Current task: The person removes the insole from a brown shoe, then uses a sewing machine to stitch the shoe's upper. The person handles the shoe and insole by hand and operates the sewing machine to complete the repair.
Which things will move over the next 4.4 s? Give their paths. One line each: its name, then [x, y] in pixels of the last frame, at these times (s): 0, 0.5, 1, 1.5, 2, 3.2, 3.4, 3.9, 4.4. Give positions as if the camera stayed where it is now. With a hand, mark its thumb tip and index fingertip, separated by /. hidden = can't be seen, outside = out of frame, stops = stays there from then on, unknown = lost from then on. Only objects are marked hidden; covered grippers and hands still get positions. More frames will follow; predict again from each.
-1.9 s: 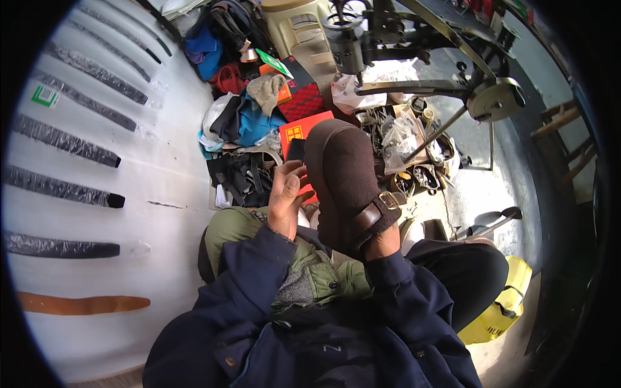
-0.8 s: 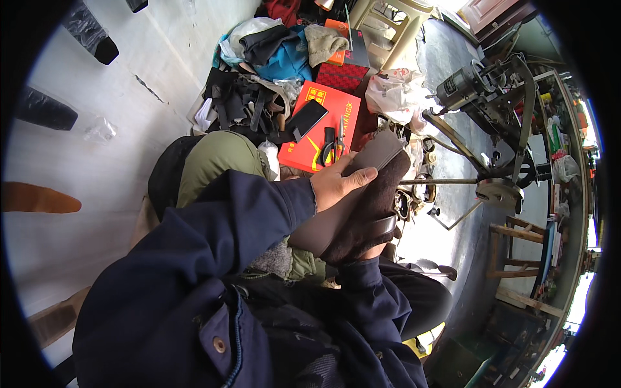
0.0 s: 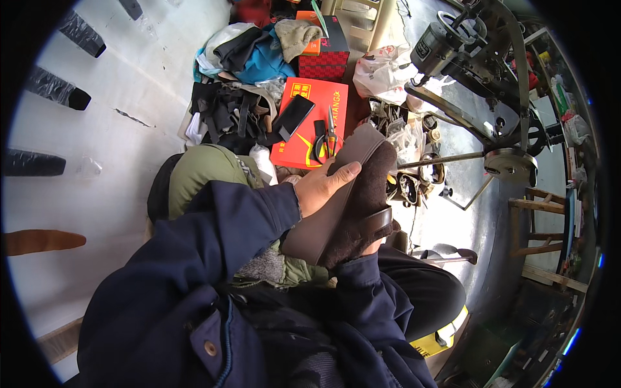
left hand: [353, 166]/[347, 156] [354, 165]/[355, 159] [348, 167]/[343, 161] [343, 165]/[332, 160] [345, 166]/[343, 161] [359, 186]/[351, 166] [357, 185]/[350, 165] [352, 185]/[343, 164] [360, 188]/[352, 167]
right hand: [350, 208]/[349, 193] [354, 204]/[348, 186] [350, 207]/[349, 190] [397, 226]/[383, 200] [367, 208]/[366, 191] [380, 209]/[364, 201] [384, 208]/[365, 202] [375, 210]/[363, 195] [383, 214]/[369, 199]

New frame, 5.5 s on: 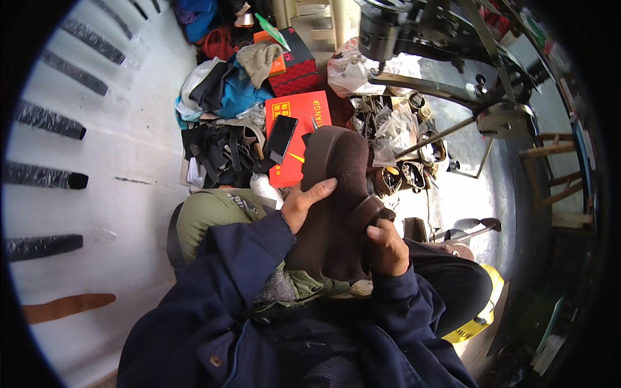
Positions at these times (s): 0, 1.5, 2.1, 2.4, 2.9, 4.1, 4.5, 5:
brown platform shoe with buckle strap: [338, 202] [330, 196] [330, 198] [327, 196] [324, 198] [325, 198] [322, 200] [317, 197]
left hand: [329, 182]/[337, 173] [333, 193]/[330, 169] [335, 194]/[335, 174] [331, 190]/[331, 170] [332, 188]/[331, 169] [334, 188]/[330, 173] [332, 185]/[328, 169] [319, 177]/[314, 163]
right hand: [367, 227]/[350, 212] [335, 226]/[333, 209] [331, 223]/[336, 207] [331, 221]/[341, 210] [333, 219]/[339, 213] [330, 208]/[336, 204] [333, 208]/[338, 205] [341, 215]/[346, 220]

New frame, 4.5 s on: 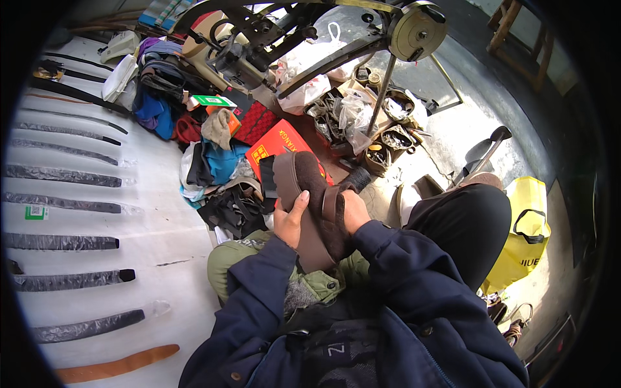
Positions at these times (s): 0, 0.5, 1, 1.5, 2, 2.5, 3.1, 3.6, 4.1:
brown platform shoe with buckle strap: [310, 210] [306, 210] [284, 203] [264, 197] [260, 198] [260, 196] [290, 202] [292, 205] [262, 196]
turquoise insole with brown furry top: hidden hidden [318, 211] [367, 205] [361, 209] [371, 205] [370, 178] [365, 175] [373, 203]
small black patch piece: hidden hidden hidden hidden hidden hidden [382, 190] [348, 187] hidden
left hand: [305, 194]/[301, 183] [295, 193]/[291, 184] [252, 206]/[268, 182] [236, 215]/[251, 189] [228, 213]/[242, 188] [233, 214]/[249, 186] [255, 196]/[283, 178] [260, 194]/[284, 177] [236, 204]/[250, 181]
right hand: [324, 211]/[330, 206] [335, 213]/[345, 215] [342, 218]/[351, 215] [358, 212]/[357, 201] [353, 216]/[347, 201] [374, 206]/[373, 189] [387, 158]/[377, 161] [365, 164]/[361, 168] [371, 212]/[369, 203]

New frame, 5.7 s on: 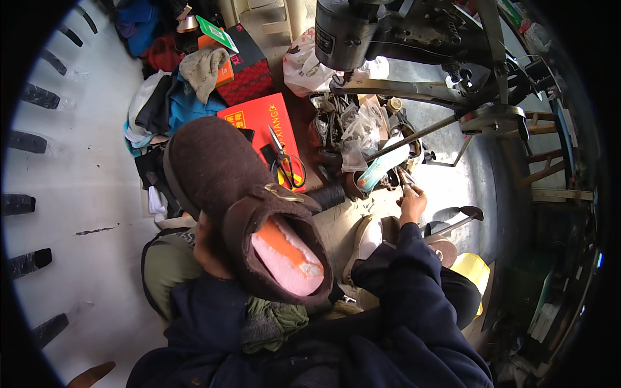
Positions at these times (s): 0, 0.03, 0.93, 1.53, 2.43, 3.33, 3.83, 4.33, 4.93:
brown platform shoe with buckle strap: [247, 209] [247, 208] [259, 208] [252, 234] [290, 225] [314, 239] [326, 236] [326, 236] [325, 231]
small black patch piece: hidden hidden [292, 310] [393, 252] hidden hidden hidden hidden hidden
left hand: [195, 220]/[223, 184] [197, 217]/[225, 184] [214, 218]/[256, 186] [249, 200]/[269, 179] [261, 208]/[296, 195] [312, 225]/[295, 185] [324, 230]/[299, 187] [334, 241]/[309, 191] [332, 232]/[308, 188]
right hand: [407, 184]/[411, 186] [405, 187]/[409, 188] [318, 317]/[317, 298] [391, 279]/[382, 278] [329, 292]/[327, 283] [341, 280]/[334, 273] [351, 237]/[336, 226] [361, 225]/[337, 212] [344, 223]/[330, 210]

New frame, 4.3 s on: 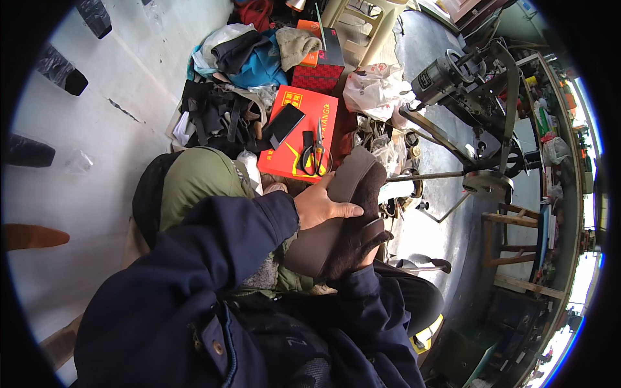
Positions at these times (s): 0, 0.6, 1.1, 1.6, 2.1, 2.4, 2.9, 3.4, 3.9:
brown platform shoe with buckle strap: [343, 215] [341, 212] [344, 212] [343, 214] [346, 213] [346, 212] [361, 192] [371, 168] [372, 171]
left hand: [362, 213]/[343, 176] [357, 209]/[340, 175] [361, 211]/[340, 173] [363, 213]/[336, 173] [363, 208]/[346, 171] [361, 213]/[344, 171] [351, 64]/[339, 49] [357, 66]/[354, 61] [380, 79]/[386, 78]
right hand: [371, 219]/[354, 203] [359, 213]/[349, 199] [351, 214]/[349, 199] [357, 218]/[353, 205] [390, 231]/[370, 209] [376, 228]/[369, 211] [373, 193]/[375, 187] [374, 168]/[376, 166] [376, 181]/[376, 182]

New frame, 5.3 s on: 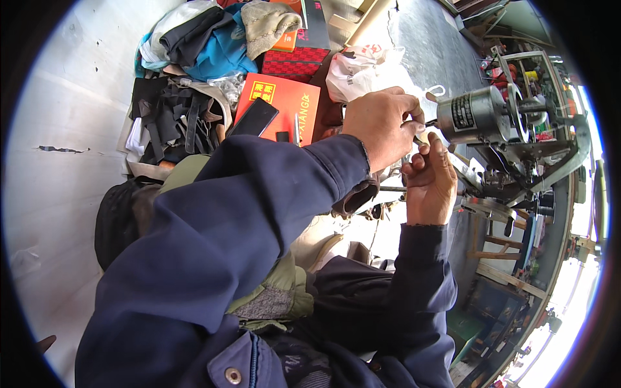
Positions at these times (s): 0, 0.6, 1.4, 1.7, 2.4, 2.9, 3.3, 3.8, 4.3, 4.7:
left hand: [416, 123]/[413, 121] [425, 158]/[425, 158] [410, 174]/[404, 173] [422, 169]/[421, 162] [419, 168]/[422, 171] [409, 159]/[409, 154] [409, 130]/[409, 126] [409, 132]/[409, 127] stops
right hand: [440, 146]/[432, 138] [429, 162]/[423, 159] [429, 168]/[424, 170] [418, 171]/[413, 172] [422, 170]/[409, 179] [431, 162]/[415, 174] [459, 171]/[471, 162] [473, 169]/[480, 164] [475, 174]/[482, 170] [476, 175]/[482, 170]

